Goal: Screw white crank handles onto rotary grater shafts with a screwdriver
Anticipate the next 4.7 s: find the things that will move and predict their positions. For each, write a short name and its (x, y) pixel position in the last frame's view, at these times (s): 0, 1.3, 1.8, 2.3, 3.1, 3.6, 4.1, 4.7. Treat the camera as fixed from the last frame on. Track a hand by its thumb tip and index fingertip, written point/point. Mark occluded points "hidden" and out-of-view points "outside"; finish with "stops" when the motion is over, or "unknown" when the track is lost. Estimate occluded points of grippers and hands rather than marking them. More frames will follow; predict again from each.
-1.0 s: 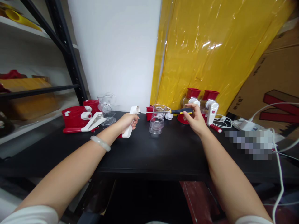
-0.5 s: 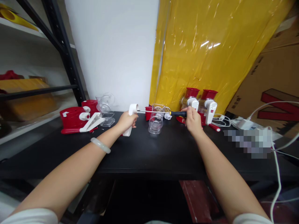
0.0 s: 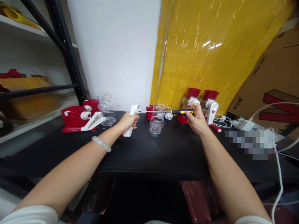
right hand: (186, 111)/(188, 106) (192, 106)/(187, 108) (184, 114)/(187, 109) (187, 108)/(187, 114) (185, 110)/(185, 112) (188, 107)/(185, 114) unknown

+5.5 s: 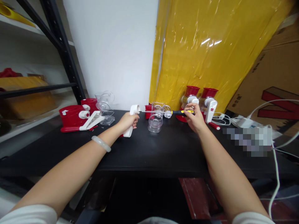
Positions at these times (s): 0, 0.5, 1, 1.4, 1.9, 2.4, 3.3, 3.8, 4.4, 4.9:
right hand: (184, 111)/(188, 107) (184, 108)/(186, 109) (190, 105)/(184, 112) (192, 106)/(187, 109) (193, 106)/(186, 111) (189, 109)/(192, 107) (186, 109)/(190, 107) (186, 107)/(188, 109) (190, 105)/(188, 110) (191, 104)/(189, 110)

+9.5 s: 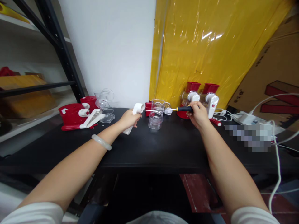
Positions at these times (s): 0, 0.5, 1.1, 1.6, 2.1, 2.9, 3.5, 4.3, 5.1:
black and yellow screwdriver: (177, 109) (176, 111) (174, 114) (174, 114) (173, 116) (175, 118) (181, 110) (174, 109) (172, 110)
white crank handle with red grip: (133, 118) (133, 118) (134, 120) (117, 109) (104, 117) (146, 128) (134, 117) (137, 110) (131, 108)
left hand: (140, 119)/(140, 116) (140, 119)/(141, 117) (145, 124)/(143, 119) (122, 118)/(123, 114) (104, 126)/(106, 122) (150, 134)/(154, 130) (145, 114)/(144, 111) (142, 107)/(141, 100) (136, 104)/(134, 96)
right hand: (189, 103)/(192, 106) (187, 104)/(190, 106) (186, 105)/(189, 107) (186, 105)/(189, 108) (184, 107)/(186, 109) (184, 109)/(187, 110) (200, 103)/(202, 105) (194, 105)/(194, 107) (192, 106)/(193, 108)

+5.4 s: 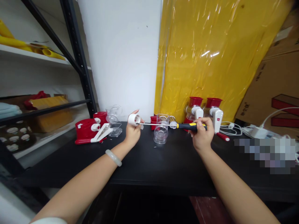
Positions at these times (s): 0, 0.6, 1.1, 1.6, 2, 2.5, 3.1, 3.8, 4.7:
black and yellow screwdriver: (177, 126) (174, 121) (174, 120) (172, 123) (173, 123) (171, 122) (174, 121) (182, 126) (196, 118)
left hand: (143, 120)/(139, 112) (141, 122)/(138, 114) (144, 120)/(143, 115) (141, 117)/(134, 117) (140, 121)/(133, 118) (139, 120)/(135, 117) (141, 118)/(135, 118) (143, 121)/(136, 120) (140, 121)/(137, 118)
right hand: (198, 120)/(197, 124) (188, 122)/(191, 119) (195, 121)/(194, 116) (194, 115)/(188, 121) (186, 117)/(186, 122) (185, 122)/(185, 120) (191, 119)/(191, 116) (208, 121)/(205, 121) (226, 116)/(222, 118)

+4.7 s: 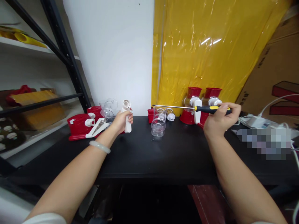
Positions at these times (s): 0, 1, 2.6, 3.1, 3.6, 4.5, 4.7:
black and yellow screwdriver: (194, 108) (181, 115) (175, 113) (175, 111) (174, 115) (174, 115) (175, 117)
white crank handle with red grip: (127, 116) (136, 116) (130, 115) (132, 114) (135, 115) (136, 119) (138, 118)
left hand: (135, 114)/(133, 110) (145, 120)/(142, 119) (137, 116)/(133, 111) (137, 118)/(135, 111) (137, 120)/(137, 114) (139, 123)/(139, 118) (139, 122)/(139, 118)
right hand: (226, 105)/(222, 107) (211, 109)/(206, 112) (196, 106)/(191, 111) (194, 111)/(192, 106) (191, 104)/(185, 114) (191, 105)/(185, 111) (187, 107)/(188, 118)

